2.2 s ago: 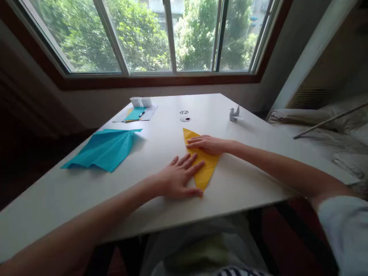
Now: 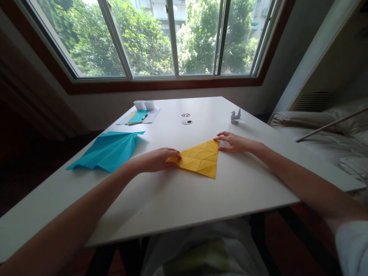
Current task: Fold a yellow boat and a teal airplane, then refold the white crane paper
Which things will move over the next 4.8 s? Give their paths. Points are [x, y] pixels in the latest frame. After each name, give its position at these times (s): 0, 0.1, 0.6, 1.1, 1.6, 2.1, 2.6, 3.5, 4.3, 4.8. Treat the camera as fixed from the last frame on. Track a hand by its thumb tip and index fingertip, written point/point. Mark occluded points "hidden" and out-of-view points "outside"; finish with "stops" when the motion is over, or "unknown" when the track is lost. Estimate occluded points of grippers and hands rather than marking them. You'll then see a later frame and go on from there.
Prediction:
yellow origami paper: [200, 157] [198, 156] [192, 155] [192, 151] [192, 151] [190, 151] [191, 147] [191, 154] [191, 153] [191, 150]
left hand: [178, 164]/[182, 161] [176, 158]/[181, 160] [170, 143]/[171, 147] [168, 142]/[167, 146] [170, 149]/[168, 129] [189, 167]/[196, 164] [175, 154]/[177, 153] [171, 155]/[163, 148] [168, 152]/[165, 149] unknown
right hand: [219, 149]/[213, 140] [219, 151]/[212, 137] [219, 146]/[216, 145] [219, 145]/[223, 147] [219, 144]/[214, 139] [219, 144]/[212, 143] [213, 157]/[211, 158] [214, 148]/[216, 140] [220, 146]/[220, 144] [223, 148]/[221, 146]

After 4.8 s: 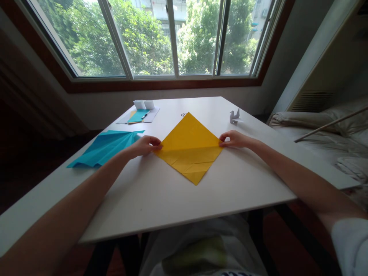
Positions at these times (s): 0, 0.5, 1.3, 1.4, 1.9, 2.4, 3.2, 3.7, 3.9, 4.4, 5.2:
yellow origami paper: [190, 148] [192, 147] [195, 156] [195, 158] [196, 157] [194, 158] [192, 156] [192, 156] [194, 156] [194, 157] [193, 150]
right hand: [221, 145]/[220, 144] [223, 143]/[221, 143] [225, 144]/[222, 146] [226, 144]/[222, 146] [208, 154]/[204, 153] [201, 175]/[193, 150] [218, 160]/[212, 144] [220, 156]/[216, 146] [220, 156]/[213, 144] [220, 154]/[214, 147] [216, 142]/[212, 129]

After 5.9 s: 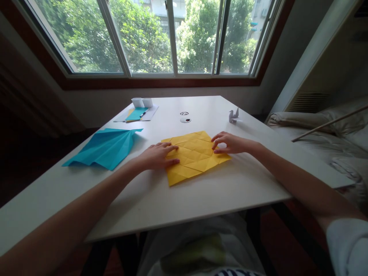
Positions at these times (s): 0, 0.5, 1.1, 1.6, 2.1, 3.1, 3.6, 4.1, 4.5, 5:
yellow origami paper: [192, 154] [191, 154] [189, 154] [188, 153] [188, 153] [187, 146] [192, 146] [192, 144] [192, 146] [191, 148]
left hand: [181, 160]/[178, 148] [170, 145]/[162, 150] [168, 141]/[164, 145] [171, 142]/[169, 146] [175, 142]/[174, 136] [169, 134]/[167, 118] [172, 136]/[171, 126] [172, 137]/[171, 130] [174, 138]/[173, 133] [174, 138]/[173, 134]
right hand: [215, 154]/[213, 152] [214, 146]/[216, 143] [212, 149]/[206, 144] [211, 149]/[207, 142] [211, 149]/[207, 142] [209, 140]/[206, 128] [214, 134]/[211, 130] [212, 135]/[209, 131] stops

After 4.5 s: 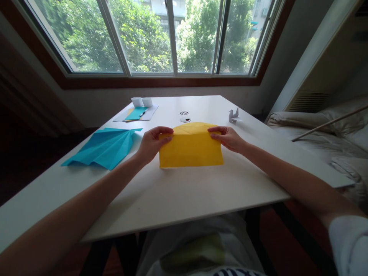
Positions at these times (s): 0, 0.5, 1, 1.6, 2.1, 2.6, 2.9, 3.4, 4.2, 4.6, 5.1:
yellow origami paper: [191, 146] [191, 148] [192, 141] [180, 135] [187, 136] [191, 145] [192, 147] [191, 149] [190, 149] [189, 148] [189, 145]
left hand: [173, 138]/[172, 133] [173, 138]/[172, 134] [168, 135]/[163, 127] [176, 140]/[175, 133] [173, 142]/[176, 133] [170, 141]/[169, 132] [170, 137]/[170, 131] [172, 139]/[171, 135] stops
right hand: [212, 136]/[208, 131] [212, 135]/[208, 132] [214, 131]/[213, 127] [212, 129]/[207, 124] [224, 119]/[215, 123] [216, 136]/[211, 131] [214, 136]/[209, 132] [212, 139]/[208, 133] stops

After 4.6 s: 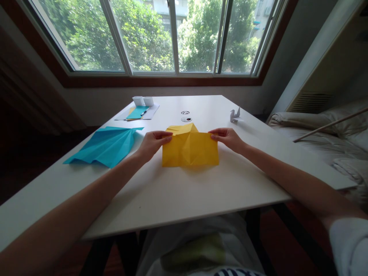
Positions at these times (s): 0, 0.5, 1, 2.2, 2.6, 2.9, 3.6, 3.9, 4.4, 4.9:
yellow origami paper: [190, 147] [190, 144] [191, 146] [196, 141] [194, 146] [194, 153] [196, 168] [197, 168] [192, 160] [199, 153]
left hand: [174, 138]/[173, 134] [174, 136]/[173, 133] [175, 134]/[173, 132] [182, 138]/[183, 136] [182, 142]/[182, 137] [180, 151]/[184, 139] [188, 168]/[196, 156] [188, 169]/[197, 157] [185, 160]/[192, 153] [188, 159]/[191, 159]
right hand: [212, 137]/[208, 133] [212, 136]/[209, 133] [210, 136]/[211, 134] [209, 132]/[209, 132] [206, 140]/[205, 132] [205, 144]/[201, 143] [202, 157]/[197, 155] [200, 157]/[196, 148] [208, 160]/[201, 148] [201, 159]/[195, 150]

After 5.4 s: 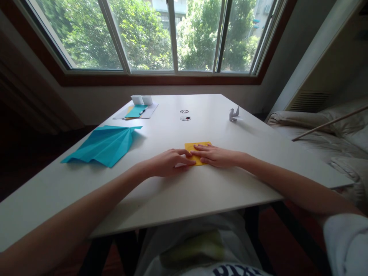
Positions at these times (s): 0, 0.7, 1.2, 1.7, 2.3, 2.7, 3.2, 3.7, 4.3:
yellow origami paper: [200, 153] [201, 154] [191, 149] [190, 148] [191, 151] stops
left hand: [189, 168]/[199, 165] [187, 167]/[198, 165] [183, 157]/[191, 157] [180, 151]/[178, 154] [177, 152]/[177, 152] [176, 151]/[176, 150] [176, 152]/[175, 151] [177, 152]/[175, 153] [192, 159]/[190, 155]
right hand: [200, 161]/[190, 153] [208, 153]/[202, 142] [205, 151]/[199, 152] [206, 152]/[201, 152] [206, 149]/[203, 149] [206, 150]/[203, 144] [206, 150]/[205, 145] [208, 150]/[207, 151] [199, 153]/[194, 152]

